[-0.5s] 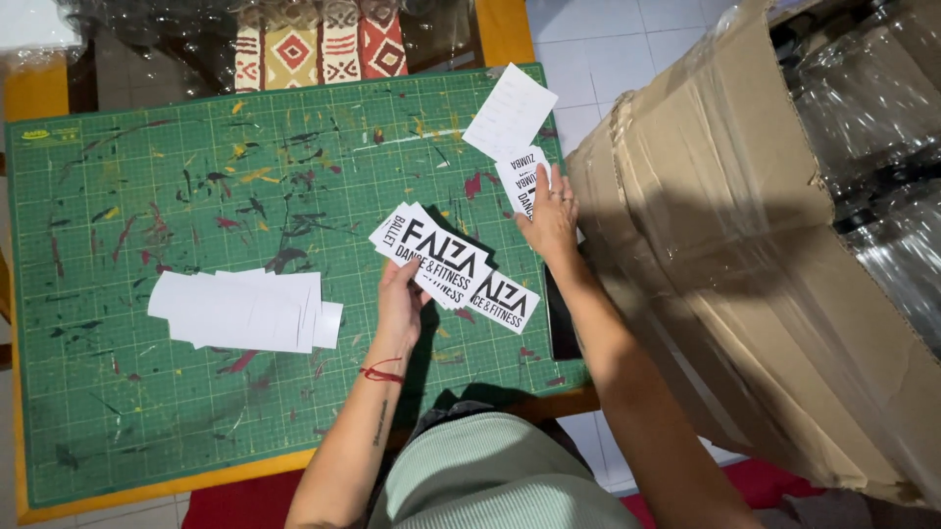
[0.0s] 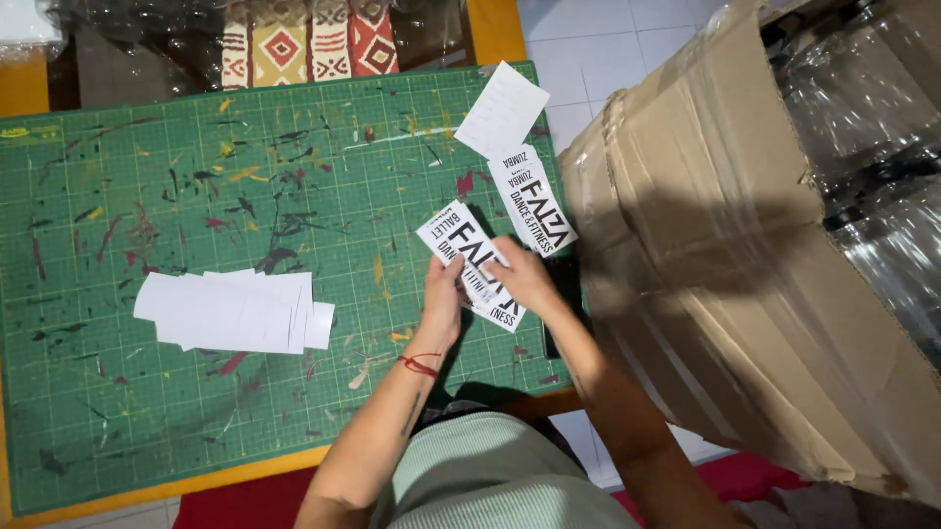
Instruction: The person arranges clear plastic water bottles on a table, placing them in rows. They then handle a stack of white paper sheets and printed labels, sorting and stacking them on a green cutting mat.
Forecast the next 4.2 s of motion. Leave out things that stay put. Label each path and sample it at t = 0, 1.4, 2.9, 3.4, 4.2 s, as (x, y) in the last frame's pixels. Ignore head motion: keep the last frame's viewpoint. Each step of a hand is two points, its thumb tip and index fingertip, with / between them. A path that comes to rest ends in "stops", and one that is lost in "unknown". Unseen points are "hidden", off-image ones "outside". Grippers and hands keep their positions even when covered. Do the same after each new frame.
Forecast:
stack of FAIZA Ballet labels: (465, 256) (440, 259) (468, 264) (480, 256) (484, 262)
left hand: (459, 256)/(454, 247) (441, 241)/(448, 237) (454, 253)/(448, 245) (448, 243)/(452, 244) (466, 243)/(472, 247)
right hand: (482, 266)/(485, 247) (443, 267)/(459, 258) (495, 264)/(505, 234) (511, 244)/(519, 229) (499, 250)/(503, 236)

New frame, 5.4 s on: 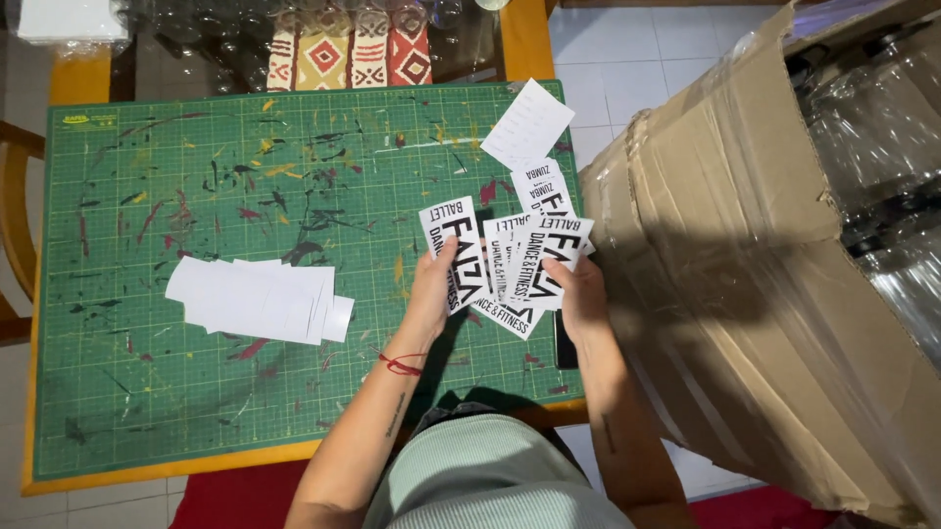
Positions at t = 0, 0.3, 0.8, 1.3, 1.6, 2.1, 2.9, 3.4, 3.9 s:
stack of FAIZA Ballet labels: (504, 257) (486, 281) (472, 202) (469, 211) (477, 217) stops
stack of FAIZA Funcional labels: (510, 313) (510, 313) (510, 313) (510, 313) (510, 313) (513, 287) (460, 279) (433, 314) (473, 305)
single FAIZA Funcional label: hidden hidden hidden hidden hidden hidden (524, 280) (494, 317) (508, 298)
left hand: (457, 232)/(468, 242) (479, 260)/(489, 268) (477, 300)/(464, 272) (471, 306)/(466, 279) (473, 311)/(463, 278) (473, 295)/(474, 281) (438, 275)/(449, 277) (417, 304)/(423, 309) (444, 306)/(461, 308)
right hand: (530, 259)/(540, 247) (488, 290)/(499, 260) (480, 210)/(477, 186) (489, 219)/(481, 186) (498, 280)/(493, 260) (500, 301)/(509, 291) (522, 282)/(523, 279) (503, 319)/(511, 312) (489, 320)/(490, 306)

